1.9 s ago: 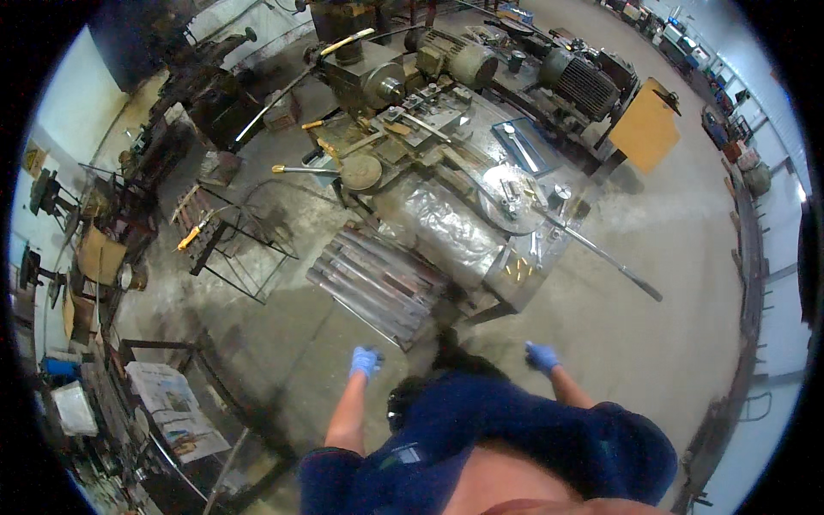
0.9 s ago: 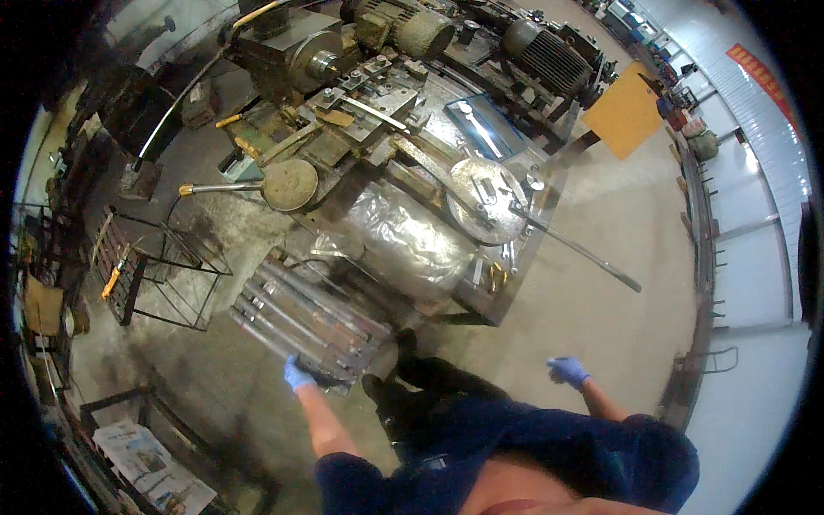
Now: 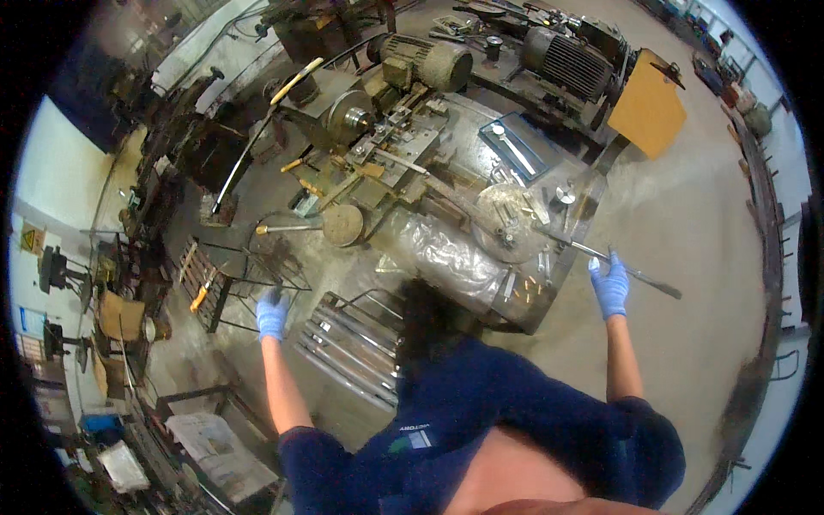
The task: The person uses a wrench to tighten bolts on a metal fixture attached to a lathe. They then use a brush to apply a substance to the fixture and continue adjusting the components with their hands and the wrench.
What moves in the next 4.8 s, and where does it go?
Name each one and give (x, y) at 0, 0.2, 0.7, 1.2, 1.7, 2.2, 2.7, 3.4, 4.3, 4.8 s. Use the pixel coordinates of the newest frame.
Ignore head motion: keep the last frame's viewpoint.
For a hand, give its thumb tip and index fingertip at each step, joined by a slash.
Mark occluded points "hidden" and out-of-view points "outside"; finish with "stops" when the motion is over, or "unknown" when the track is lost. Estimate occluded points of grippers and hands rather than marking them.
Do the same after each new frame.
brass-tipped lathe lever with round hub: (291, 228) (291, 228) (305, 250) (300, 238) (298, 230) (301, 230) (289, 237) (289, 237) (281, 241) (286, 245)
left hand: (286, 295)/(280, 287) (269, 239)/(263, 229) (298, 242)/(295, 245) (293, 228)/(301, 223) (292, 219)/(301, 207) (283, 222)/(287, 219) (276, 224)/(279, 220) (277, 224)/(280, 223) (275, 226)/(279, 225) (273, 230)/(275, 230)
right hand: (596, 260)/(612, 252) (588, 264)/(606, 257) (560, 322)/(564, 330) (487, 343)/(483, 354) (438, 373)/(429, 379) (540, 311)/(539, 319) (515, 283)/(517, 297) (506, 277)/(514, 287) (577, 212)/(589, 234) (566, 242)/(571, 245)

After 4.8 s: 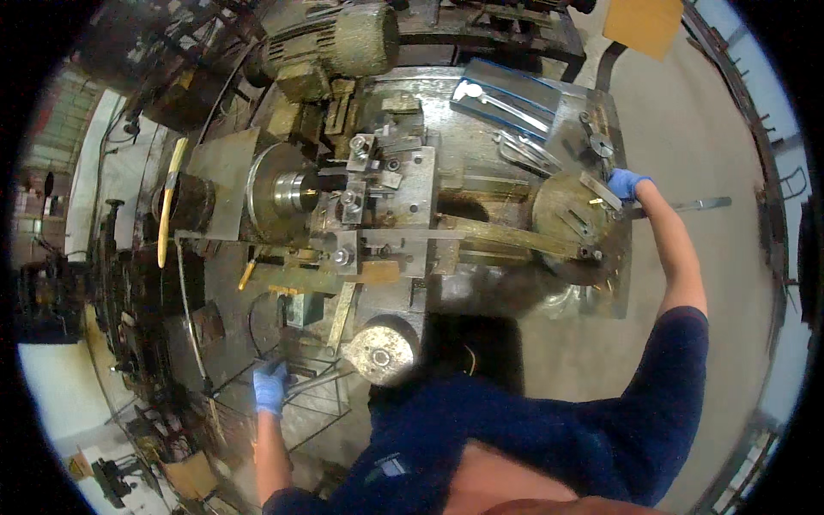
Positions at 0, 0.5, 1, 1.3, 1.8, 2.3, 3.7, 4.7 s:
long offset ring wrench: (601, 152) (601, 152) (601, 152) (611, 132) (589, 170) (461, 165) (452, 140) (476, 80)
brass-tipped lathe lever with round hub: (313, 380) (319, 378) (321, 377) (327, 370) (311, 382) (313, 382) (315, 376) (316, 383)
left hand: (283, 364)/(285, 360) (287, 363)/(287, 357) (287, 362)/(286, 356) (297, 360)/(294, 350) (346, 362)/(343, 353) (370, 359)/(357, 346) (365, 355)/(349, 347) (363, 369)/(354, 356)
right hand: (608, 191)/(611, 189) (613, 193)/(618, 191) (609, 167)/(619, 180) (618, 149)/(634, 164) (611, 186)/(615, 212) (502, 219)/(542, 195) (501, 183)/(529, 177) (513, 135)/(540, 121)

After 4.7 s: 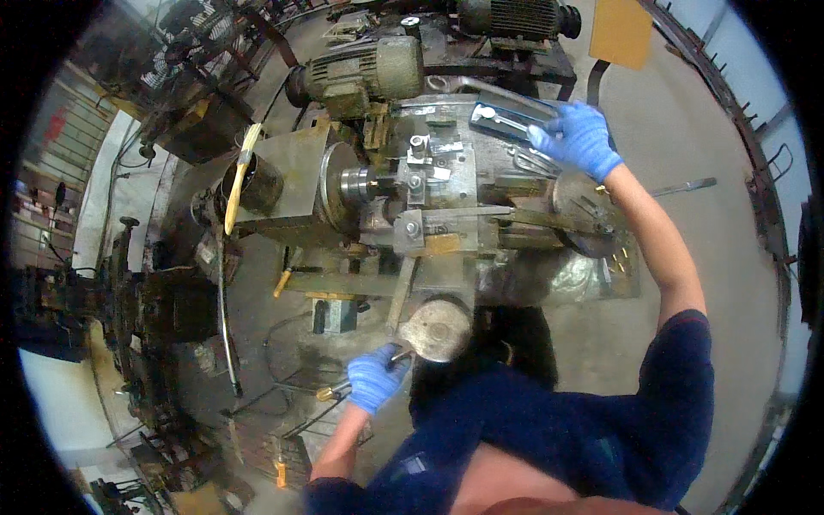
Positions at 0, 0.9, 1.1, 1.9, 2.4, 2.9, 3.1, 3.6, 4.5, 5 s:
long offset ring wrench: (502, 97) (499, 185) (490, 193) (486, 202) (490, 197) (503, 166) (496, 149) (473, 142) (501, 230) (482, 236)
brass-tipped lathe lever with round hub: (364, 375) (365, 370) (365, 370) (364, 367) (363, 367) (365, 365) (364, 371) (358, 358) stops
left hand: (409, 360)/(399, 350) (405, 358)/(392, 339) (408, 354)/(396, 337) (407, 348)/(395, 342) (404, 351)/(391, 337) (407, 354)/(395, 339) (404, 358)/(393, 348) (362, 319)/(358, 291) (406, 192)/(408, 181) (407, 189)/(407, 185)
right hand: (533, 137)/(550, 127) (535, 245)/(568, 232) (525, 260)/(557, 242) (510, 269)/(531, 262) (517, 258)/(545, 253) (542, 204)/(568, 198) (541, 163)/(559, 156) (498, 118)/(514, 103) (527, 293)/(499, 320) (512, 286)/(478, 314)

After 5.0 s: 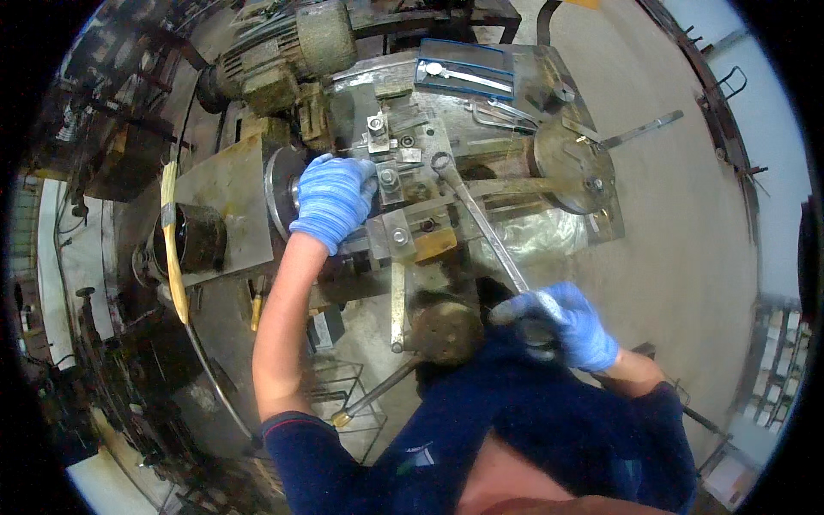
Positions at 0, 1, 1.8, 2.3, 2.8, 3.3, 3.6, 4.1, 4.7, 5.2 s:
long offset ring wrench: (489, 236) (486, 234) (481, 234) (480, 233) (482, 230) (492, 198) (495, 166) (481, 131) (476, 144) (484, 162)
left hand: (372, 182)/(369, 176) (371, 181)/(369, 172) (370, 179)/(370, 171) (370, 179)/(369, 172) (368, 179)/(370, 171) (370, 179)/(370, 174) (358, 181)/(358, 164) (345, 185)/(353, 163) (350, 184)/(357, 171) (350, 185)/(357, 176)
right hand: (543, 296)/(500, 320) (544, 272)/(489, 303) (538, 270)/(482, 298) (540, 271)/(482, 300) (538, 272)/(483, 299) (522, 313)/(498, 296) (545, 226)/(583, 214) (544, 148)/(567, 132) (535, 167)/(569, 147) (540, 195)/(575, 179)

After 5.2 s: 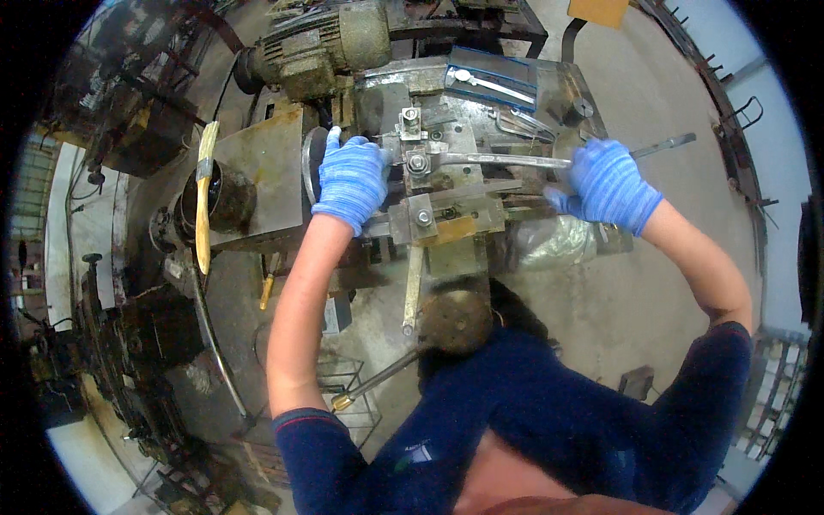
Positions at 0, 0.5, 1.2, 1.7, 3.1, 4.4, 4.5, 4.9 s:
long offset ring wrench: (505, 160) (491, 212) (480, 241) (503, 136) (490, 136) (505, 158) (496, 164) (584, 92)
brass-tipped lathe lever with round hub: (379, 376) (379, 376) (379, 370) (381, 367) (382, 362) (380, 359) (379, 366) (377, 368)
left hand: (377, 171)/(384, 164) (376, 168)/(382, 157) (375, 389)/(361, 361) (359, 372)/(360, 363) (339, 357)/(341, 359) (338, 353)/(341, 354) (338, 359)/(340, 359) (337, 362)/(340, 367)
right hand: (555, 194)/(588, 182) (528, 236)/(522, 264) (497, 283)/(473, 308) (556, 200)/(583, 189) (523, 135)/(558, 135) (539, 189)/(569, 183) (537, 188)/(568, 180) (605, 132)/(617, 148)

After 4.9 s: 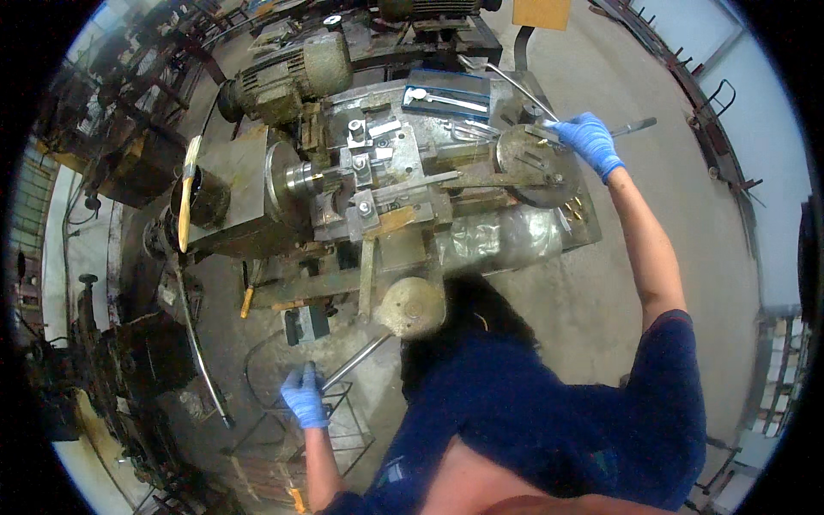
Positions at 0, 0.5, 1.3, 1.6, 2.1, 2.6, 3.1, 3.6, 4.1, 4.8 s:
long offset ring wrench: (521, 89) (530, 86) (515, 64) (560, 59) (422, 114) (351, 189) (410, 100) (539, 73) (517, 88) (517, 88)
brass-tipped lathe lever with round hub: (348, 368) (341, 380) (349, 374) (350, 366) (353, 362) (351, 364) (356, 365) (352, 348) stops
left hand: (310, 364)/(313, 369) (304, 374)/(303, 372) (313, 371)/(314, 374) (316, 369)/(311, 361) (361, 355)/(353, 354) (365, 352)/(358, 350) (354, 357)/(348, 351) (314, 176)/(321, 149) (336, 165)/(337, 151) (338, 170)/(335, 153)
right hand: (544, 121)/(563, 137) (535, 106)/(549, 118) (541, 110)/(553, 120) (565, 101)/(580, 119) (474, 123)/(495, 114) (474, 166)/(489, 156) (457, 102)/(481, 94) (548, 107)/(566, 112) (544, 115)/(551, 115) (411, 181)/(394, 166)

